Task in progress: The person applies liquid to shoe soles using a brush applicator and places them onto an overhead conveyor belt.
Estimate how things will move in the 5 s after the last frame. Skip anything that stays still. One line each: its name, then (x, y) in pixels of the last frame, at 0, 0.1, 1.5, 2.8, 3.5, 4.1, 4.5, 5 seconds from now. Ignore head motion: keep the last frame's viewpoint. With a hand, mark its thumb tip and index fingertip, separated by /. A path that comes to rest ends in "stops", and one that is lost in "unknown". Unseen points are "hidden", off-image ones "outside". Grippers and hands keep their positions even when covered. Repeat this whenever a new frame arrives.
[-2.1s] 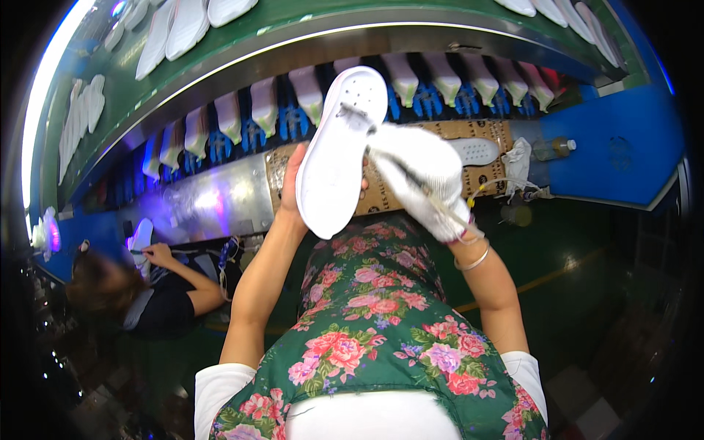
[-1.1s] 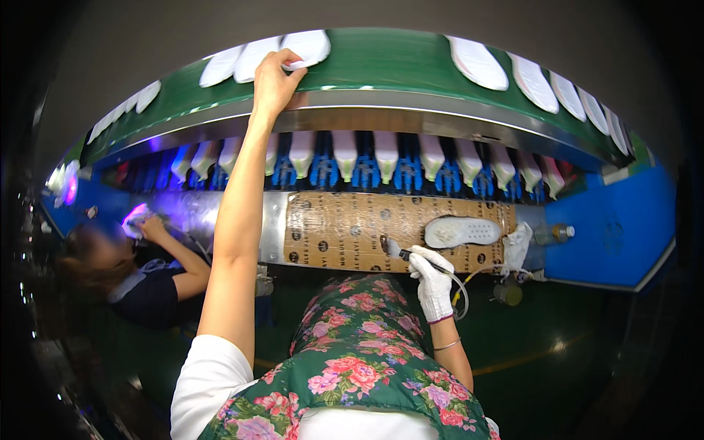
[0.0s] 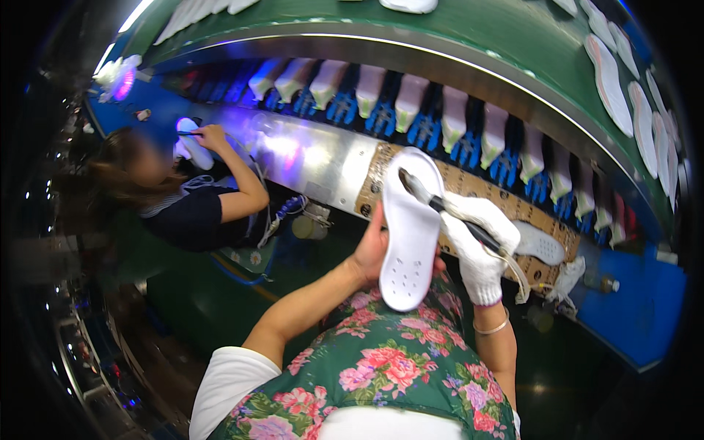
brush applicator with tube: (453, 216) (450, 211) (397, 241) (406, 242) (435, 243) (436, 239) (494, 211) (468, 244)
white shoe sole: (410, 229) (406, 214) (383, 154) (445, 176) (435, 200) (443, 188) (448, 184) (431, 193)
left hand: (370, 199)/(433, 218) (364, 187)/(435, 205) (341, 149)/(422, 178) (433, 127)/(463, 171) (473, 184)/(450, 178) (475, 163)/(451, 177) (438, 159)/(465, 180) (383, 169)/(432, 172)
right hand: (446, 219)/(451, 204) (439, 216)/(445, 200) (395, 240)/(389, 228) (404, 258)/(393, 244) (420, 248)/(418, 236) (429, 246)/(433, 231) (486, 210)/(492, 195) (453, 235)/(457, 221)

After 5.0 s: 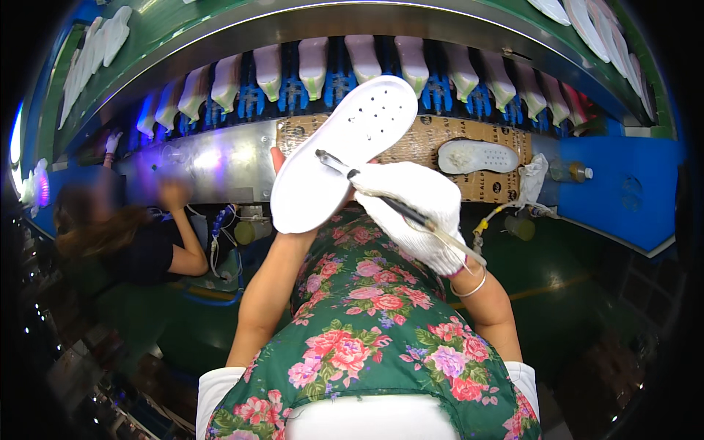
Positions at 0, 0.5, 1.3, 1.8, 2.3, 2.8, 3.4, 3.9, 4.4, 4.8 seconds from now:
brush applicator with tube: (387, 198) (375, 180) (373, 178) (353, 191) (379, 187) (375, 227) (356, 219) (418, 180) (484, 195) (436, 199)
white shoe sole: (342, 152) (339, 154) (352, 132) (347, 127) (326, 119) (342, 114) (398, 124) (383, 123) (414, 86) outside
left hand: (279, 152)/(335, 130) (302, 163)/(371, 138) (317, 153)/(393, 140) (302, 146)/(383, 128) (282, 131)/(364, 112) (284, 118)/(370, 102) (310, 98)/(399, 112) (330, 99)/(390, 110) (326, 89)/(429, 79) outside
right hand: (366, 194)/(363, 179) (366, 186)/(360, 163) (357, 191)/(365, 149) (358, 188)/(358, 166) (361, 206)/(353, 191) (360, 227)/(354, 214) (366, 240)/(350, 229) (409, 181)/(408, 163) (479, 199)/(481, 181) (429, 196)/(430, 185)

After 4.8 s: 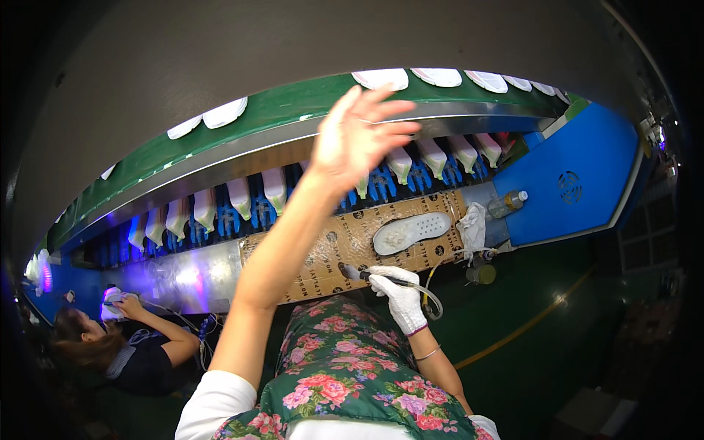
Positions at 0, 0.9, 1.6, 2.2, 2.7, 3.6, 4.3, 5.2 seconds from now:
brush applicator with tube: (381, 278) (309, 269) (297, 258) (278, 292) (282, 281) (289, 311) (289, 313) (309, 297)
white shoe sole: (224, 112) (253, 300) (280, 280) (275, 276) (256, 266) (234, 254) (284, 250) (297, 263)
left hand: (346, 87)/(383, 83) (196, 259)/(206, 250) (242, 277)/(302, 257) (240, 273)/(284, 246) (221, 264)/(269, 237) (202, 255)/(260, 245) (250, 227)/(303, 239) (316, 240)/(310, 237)
right hand: (374, 277)/(373, 268) (313, 275)/(305, 259) (289, 262)/(282, 249) (282, 294)/(268, 285) (282, 295)/(271, 285) (287, 317)/(272, 308) (294, 323)/(284, 317) (302, 310)/(290, 305)

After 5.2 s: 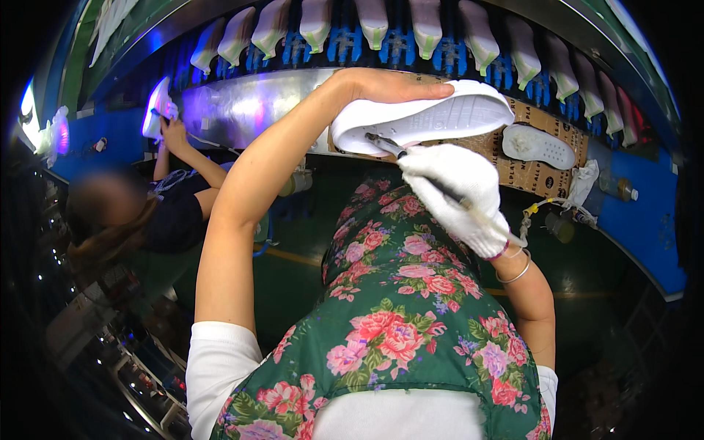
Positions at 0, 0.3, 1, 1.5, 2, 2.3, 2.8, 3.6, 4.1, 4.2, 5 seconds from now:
brush applicator with tube: (427, 173) (412, 181) (471, 123) (454, 156) (444, 126) (433, 145) (411, 141) (430, 179) (416, 206) (421, 202) (427, 177)
white shoe sole: (422, 119) (420, 107) (421, 108) (414, 114) (412, 116) (411, 105) (403, 84) (378, 66) (419, 70) (426, 72) (442, 73)
left hand: (457, 100)/(433, 91) (453, 76)/(427, 89) (416, 106)/(436, 103) (362, 118)/(418, 98) (368, 119)/(437, 103) (373, 119)/(447, 108) (352, 95)/(435, 83) (322, 73)/(416, 62) (332, 58)/(437, 62) (333, 56)/(442, 66) (348, 45)/(443, 57)
right hand: (408, 186)/(399, 175) (398, 188)/(391, 175) (460, 127)/(460, 110) (444, 158)/(447, 140) (436, 151)/(437, 118) (427, 149)/(432, 118) (398, 154)/(403, 116) (419, 178)/(415, 162) (406, 209)/(401, 196) (413, 206)/(409, 192) (410, 190)/(411, 172)

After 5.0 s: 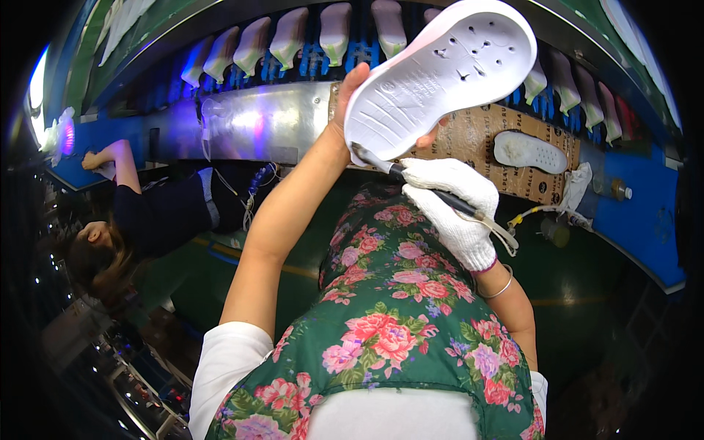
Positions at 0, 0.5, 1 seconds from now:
brush applicator with tube: (424, 185) (484, 129) (512, 198)
white shoe sole: (438, 86) (427, 118) outside
left hand: (350, 59)/(438, 70) (374, 93)/(434, 104) outside
right hand: (407, 198)/(408, 179) (471, 135)/(476, 119) (512, 197)/(516, 184)

